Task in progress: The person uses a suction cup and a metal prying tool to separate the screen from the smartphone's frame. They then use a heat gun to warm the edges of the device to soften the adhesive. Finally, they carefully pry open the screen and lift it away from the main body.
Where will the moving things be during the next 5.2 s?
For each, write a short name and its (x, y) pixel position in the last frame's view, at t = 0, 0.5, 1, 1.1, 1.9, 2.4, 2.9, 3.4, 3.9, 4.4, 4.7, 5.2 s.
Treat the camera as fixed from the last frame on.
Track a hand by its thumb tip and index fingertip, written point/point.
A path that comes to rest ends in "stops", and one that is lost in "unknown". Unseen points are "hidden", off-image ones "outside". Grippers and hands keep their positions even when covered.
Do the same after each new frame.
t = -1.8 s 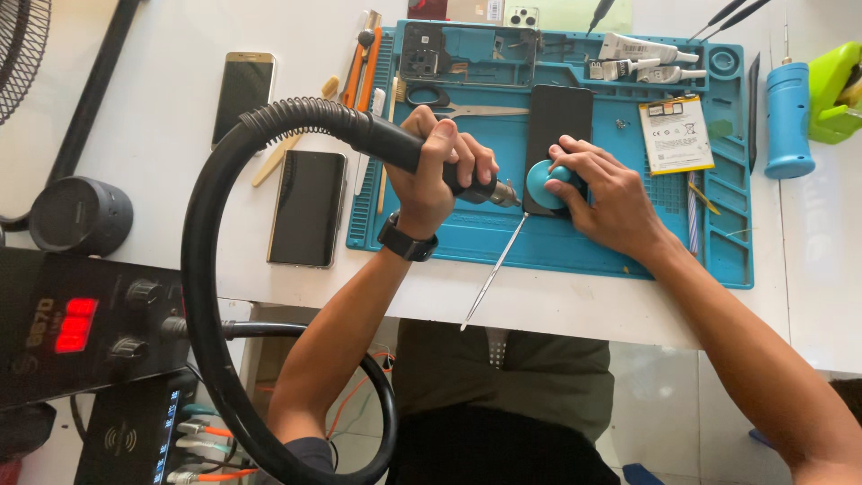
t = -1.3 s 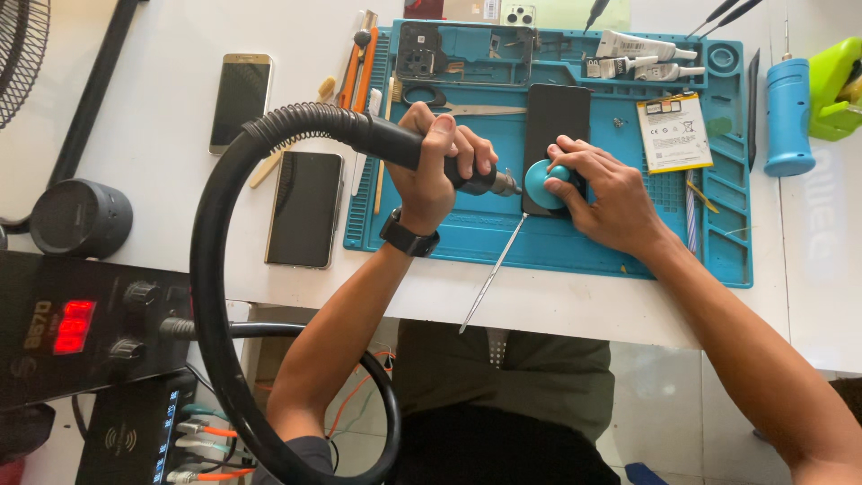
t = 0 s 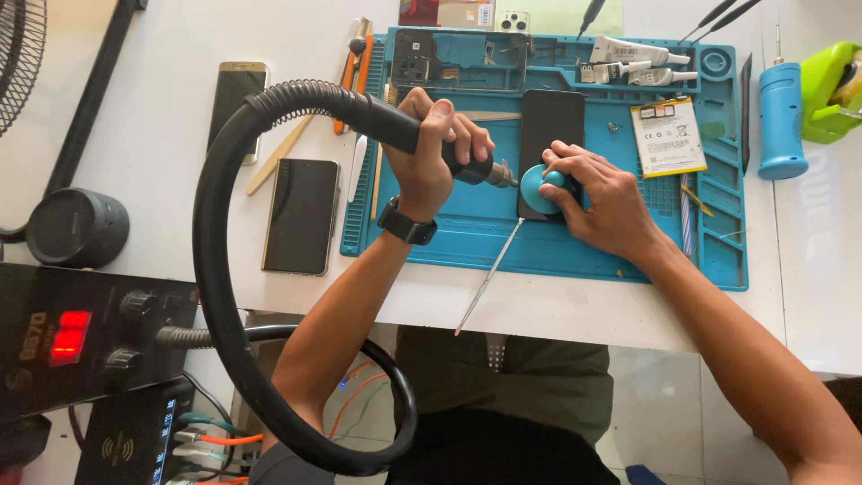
black heat gun with hose: (419, 139) (421, 128) (422, 124) (421, 118) (427, 108) (432, 97) (434, 84) (441, 68) (442, 56) (451, 42) (451, 43) (445, 62)
left hand: (442, 99)/(448, 133) (449, 93)/(445, 121) (457, 92)/(452, 112) (454, 85)/(448, 111) (461, 74)/(455, 97) (466, 63)/(460, 84) (465, 52)/(460, 70) (471, 33)/(465, 56) (473, 24)/(467, 42) (486, 9)/(480, 28) (485, 10)/(480, 31) (479, 30)/(470, 50)

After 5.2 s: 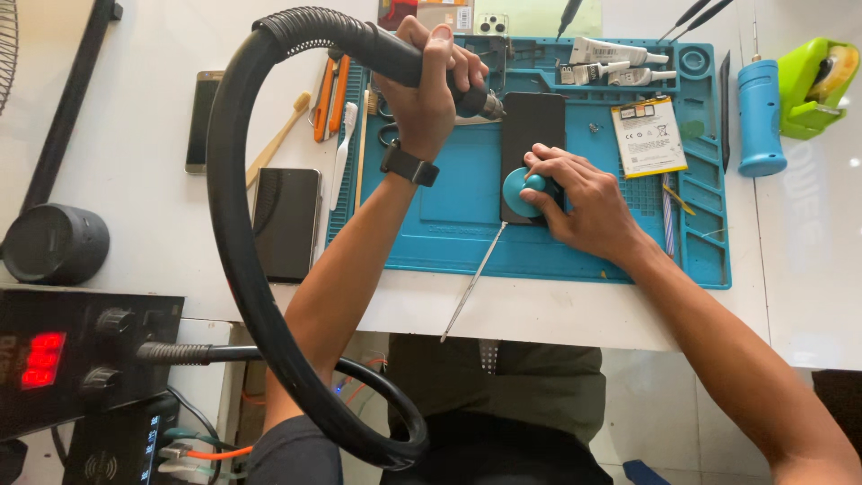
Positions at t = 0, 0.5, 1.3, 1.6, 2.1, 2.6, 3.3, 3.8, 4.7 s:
black heat gun with hose: (418, 70) (412, 89) (406, 125) (404, 135) (398, 156) (390, 181) (395, 173) (399, 151) (398, 201)
left hand: (450, 37)/(442, 57) (446, 59)/(441, 78) (437, 93)/(433, 113) (433, 103)/(429, 123) (429, 123)/(423, 146) (410, 144)/(415, 174) (428, 142)/(421, 163) (430, 118)/(426, 141) (427, 165)/(432, 197)

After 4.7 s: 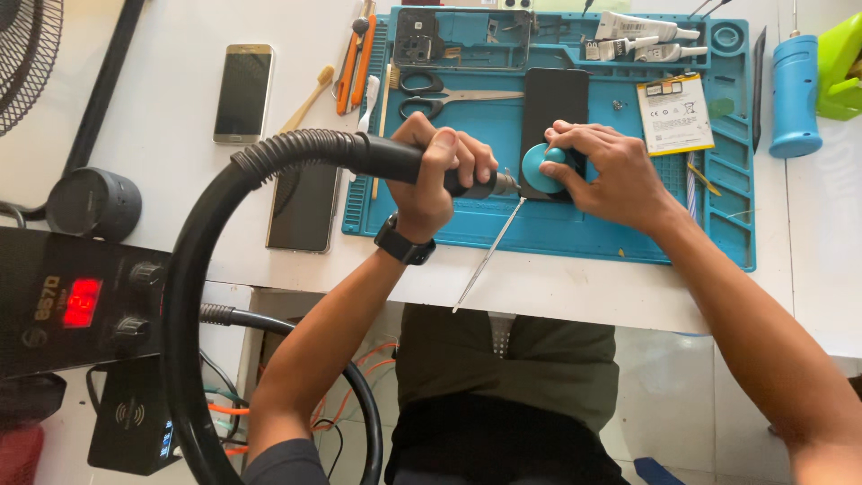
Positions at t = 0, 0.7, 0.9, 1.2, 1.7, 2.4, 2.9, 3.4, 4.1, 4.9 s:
black heat gun with hose: (418, 164) (490, 203) (503, 208) (527, 219) (564, 272) (529, 248) (544, 247) (522, 242) (516, 242) (524, 249)
left hand: (448, 129)/(451, 163) (534, 174)/(525, 209) (556, 178)/(542, 213) (582, 189)/(562, 223) (632, 254)/(596, 265) (585, 230)/(573, 240) (604, 227)/(582, 242) (575, 225)/(563, 237) (572, 223)/(558, 238) (583, 233)/(569, 241)

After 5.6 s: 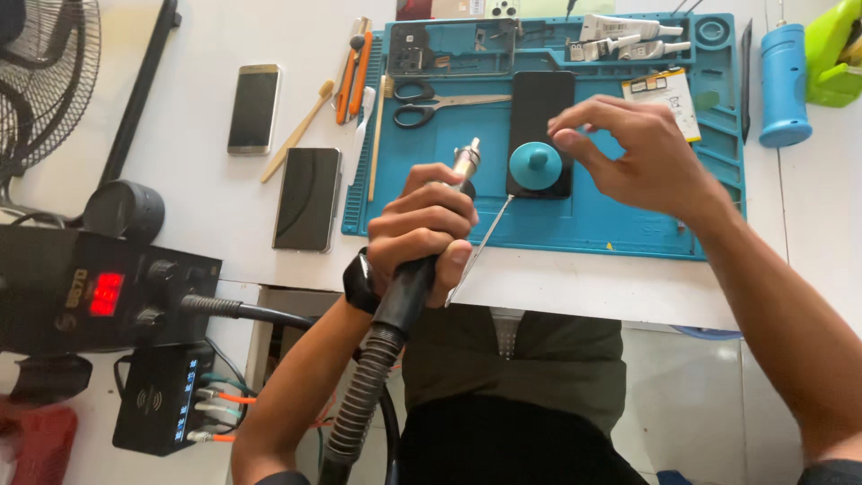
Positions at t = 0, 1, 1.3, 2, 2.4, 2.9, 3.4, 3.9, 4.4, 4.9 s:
black heat gun with hose: (424, 249) (239, 287) (127, 336) (46, 367) (39, 366) (36, 379) (72, 389) stops
thin metal prying tool: (481, 248) (481, 248) (481, 248) (481, 248) (481, 248) (481, 248) (481, 248) (473, 258) (466, 233) (463, 230)
left hand: (469, 243)/(455, 255) (242, 349)/(194, 304) (126, 385)/(140, 370) (57, 401)/(96, 396) (58, 403)/(107, 399) (65, 408)/(57, 440) (301, 201)/(296, 163) (506, 225)/(490, 208) (498, 213)/(506, 204) (509, 216)/(520, 200)
right hand: (558, 139)/(553, 132) (299, 334)/(281, 307) (205, 345)/(186, 325) (117, 391)/(109, 363) (118, 385)/(112, 360) (154, 393)/(133, 373) (388, 153)/(381, 144) (534, 185)/(532, 149) (531, 171)/(537, 153) (539, 165)/(544, 154)

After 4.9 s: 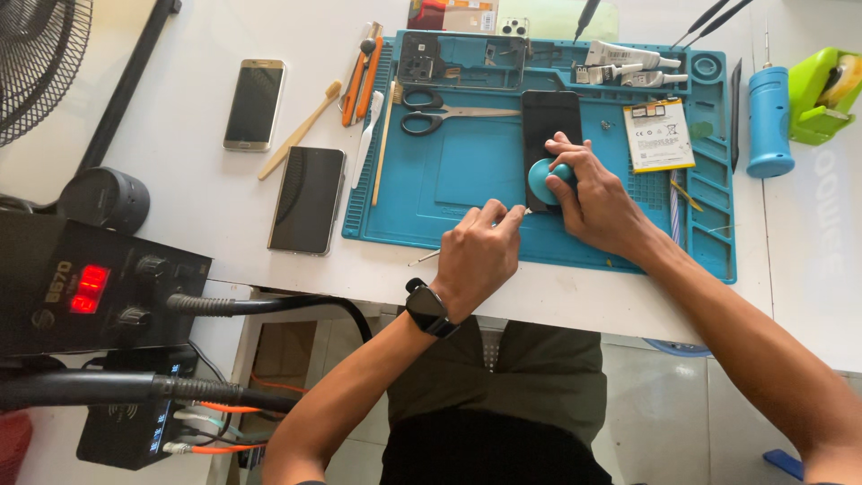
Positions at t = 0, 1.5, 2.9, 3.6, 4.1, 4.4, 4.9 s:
teal suction cup: (551, 181) (561, 176) (567, 162) (566, 165) (568, 161) (569, 161) (576, 161)
thin metal prying tool: (469, 237) (471, 221) (472, 198) (476, 196) (474, 202) (469, 183) (474, 164)
left hand: (511, 226)/(523, 211) (523, 214)/(531, 207) (526, 197)/(536, 189) (535, 201)/(535, 198) (533, 208)/(529, 211) (529, 183)/(527, 182) (535, 168)/(531, 170)
right hand: (543, 179)/(548, 169) (559, 170)/(559, 161) (569, 147)/(566, 150) (567, 152)/(566, 156) (571, 149)/(568, 151) (572, 148)/(568, 152) (579, 147)/(575, 153)

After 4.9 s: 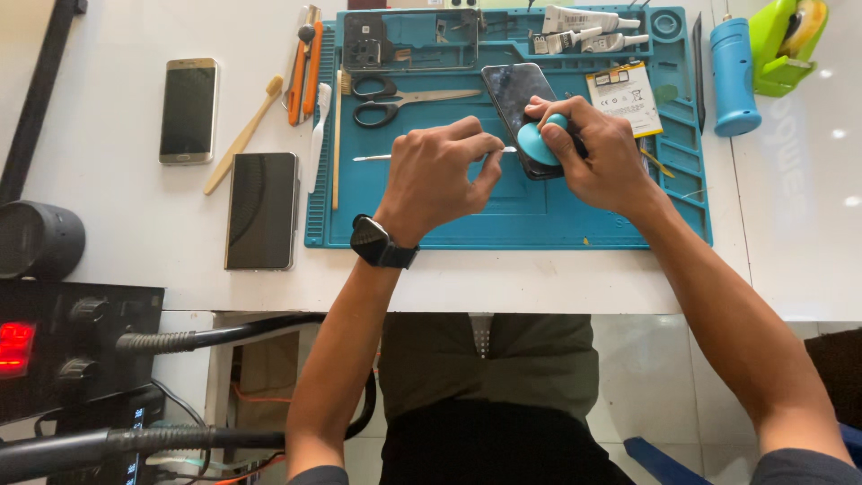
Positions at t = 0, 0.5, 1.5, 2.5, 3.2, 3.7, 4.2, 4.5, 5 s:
black smartphone: (527, 119) (527, 118) (522, 118) (483, 108) (483, 135) (483, 133) (483, 131) stops
teal suction cup: (541, 140) (540, 142) (532, 140) (481, 122) (498, 123) (500, 119) (499, 117) stops
thin metal prying tool: (434, 154) (435, 153) (425, 137) (365, 135) (359, 100) (372, 120) (378, 133) (380, 141) (381, 140)
left hand: (499, 151)/(496, 154) (499, 153)/(497, 154) (487, 129)/(483, 131) (439, 138)/(427, 150) (453, 114)/(432, 124) (468, 132)/(441, 146) (468, 140)/(445, 162) (479, 161)/(450, 162) (494, 170)/(452, 164)
right hand: (543, 125)/(540, 130) (543, 128)/(540, 129) (530, 128)/(529, 127) (472, 121)/(493, 105) (493, 101)/(517, 116) (502, 92)/(519, 111) (503, 88)/(515, 107) (502, 89)/(515, 107) (494, 89)/(512, 109)

